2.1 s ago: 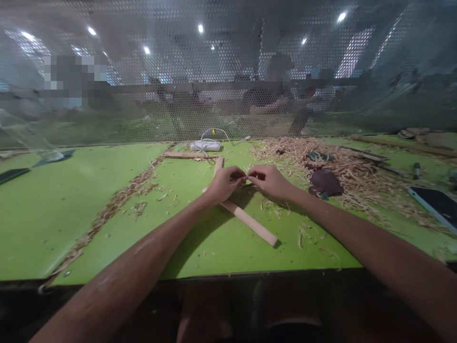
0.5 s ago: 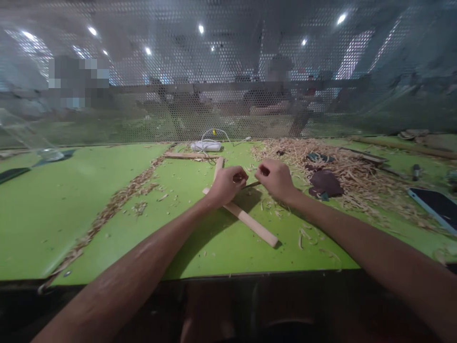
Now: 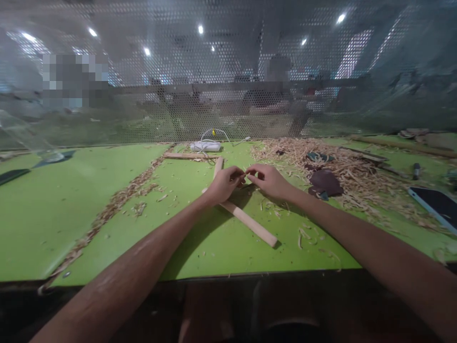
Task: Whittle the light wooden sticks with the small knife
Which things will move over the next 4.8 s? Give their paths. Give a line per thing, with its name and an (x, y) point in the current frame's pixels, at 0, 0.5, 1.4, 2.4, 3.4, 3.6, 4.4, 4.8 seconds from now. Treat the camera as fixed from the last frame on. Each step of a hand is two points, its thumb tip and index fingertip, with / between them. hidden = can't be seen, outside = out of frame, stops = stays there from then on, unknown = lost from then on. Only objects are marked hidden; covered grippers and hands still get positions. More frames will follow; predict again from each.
thin wood shaving: (246, 174) (247, 179) (248, 176) (251, 187) (259, 169) (250, 172) (248, 182) (248, 185)
left hand: (244, 177)/(245, 178) (245, 181)/(246, 183) (244, 181)/(248, 181) (249, 188)/(251, 190) (247, 181)/(248, 182) (247, 181)/(246, 184) (247, 182)/(247, 184) (249, 186)/(247, 188)
right hand: (247, 176)/(244, 178) (248, 179)/(248, 185) (251, 176)/(254, 182) (253, 187)/(257, 190) (252, 169)/(265, 176) (248, 174)/(251, 177) (248, 182)/(251, 187) (247, 187)/(249, 191)

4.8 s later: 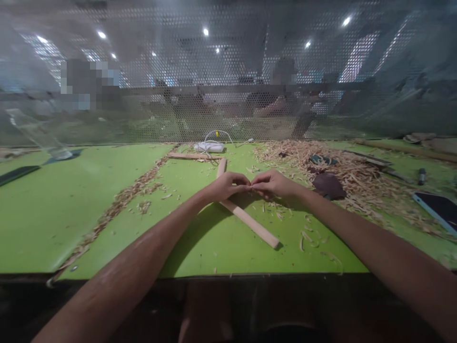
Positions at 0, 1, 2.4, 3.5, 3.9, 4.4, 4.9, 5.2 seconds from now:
thin wood shaving: (251, 187) (249, 186) (250, 185) (249, 182) (249, 180) (249, 180) (246, 177) (254, 171)
left hand: (252, 188)/(249, 189) (249, 187)/(248, 189) (251, 188)/(250, 190) (246, 182)/(246, 184) (246, 181)/(245, 183) (246, 182)/(245, 183) (244, 175)/(244, 177) (248, 175)/(249, 177)
right hand: (249, 188)/(252, 193) (249, 188)/(254, 193) (248, 189)/(252, 192) (247, 182)/(250, 187) (248, 180)/(252, 185) (249, 181)/(254, 187) (244, 181)/(248, 187) (250, 169)/(256, 175)

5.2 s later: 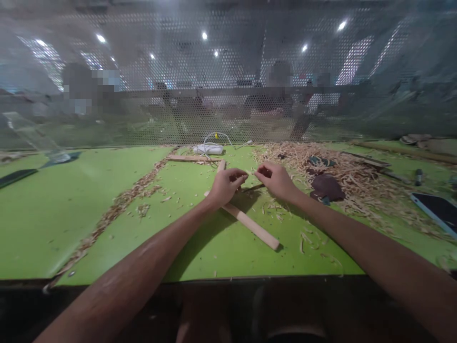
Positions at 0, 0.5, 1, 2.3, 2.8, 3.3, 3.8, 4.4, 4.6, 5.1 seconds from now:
thin wood shaving: (253, 173) (250, 181) (249, 183) (248, 186) (248, 187) (248, 187) (249, 185) (250, 187) (250, 186) (252, 179)
left hand: (248, 177)/(249, 179) (251, 183)/(250, 185) (250, 183)/(250, 186) (252, 189)/(251, 191) (254, 190)/(250, 192) (252, 188)/(250, 191) (249, 187)/(249, 189) (245, 188)/(247, 190) (243, 187)/(246, 188) (241, 183)/(243, 184)
right hand: (250, 171)/(255, 178) (250, 181)/(249, 186) (249, 182)/(249, 186) (250, 188)/(249, 193) (250, 189)/(249, 194) (248, 189)/(248, 193) (250, 187)/(251, 192) (250, 187)/(254, 192) (250, 186)/(254, 190) (251, 180)/(254, 185)

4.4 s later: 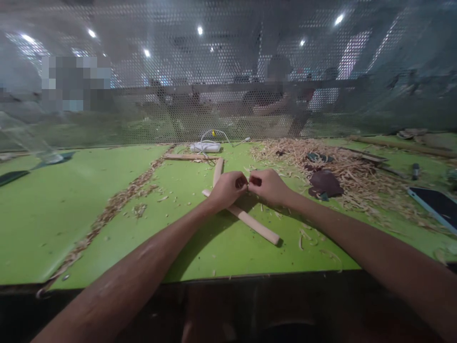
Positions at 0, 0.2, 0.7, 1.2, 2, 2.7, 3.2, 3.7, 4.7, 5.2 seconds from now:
thin wood shaving: (248, 184) (248, 183) (250, 176) (250, 171) (249, 179) (247, 182) (246, 181) (245, 179) (254, 171) (248, 171)
left hand: (243, 185)/(245, 187) (241, 184)/(244, 186) (239, 180)/(241, 181) (245, 177)/(247, 179) (249, 180)/(248, 183) (247, 183)/(246, 186) (246, 181)/(245, 183) (242, 181)/(241, 182) (235, 176)/(238, 178) (240, 179)/(245, 166)
right hand: (248, 185)/(252, 189) (248, 183)/(252, 187) (249, 177)/(252, 182) (252, 172)/(250, 173) (245, 180)/(248, 182) (244, 183)/(246, 186) (245, 182)/(250, 184) (246, 181)/(250, 184) (253, 172)/(256, 175) (245, 172)/(251, 175)

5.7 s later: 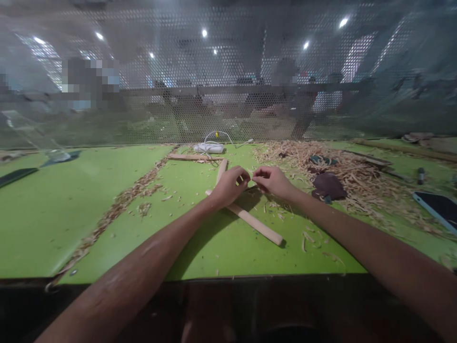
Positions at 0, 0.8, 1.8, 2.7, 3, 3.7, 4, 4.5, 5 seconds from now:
left hand: (244, 181)/(247, 182) (247, 181)/(249, 183) (247, 180)/(249, 183) (250, 179)/(249, 183) (249, 180)/(249, 184) (250, 177)/(249, 182) (252, 178)/(249, 180) (256, 179)/(250, 182) (252, 178)/(250, 181)

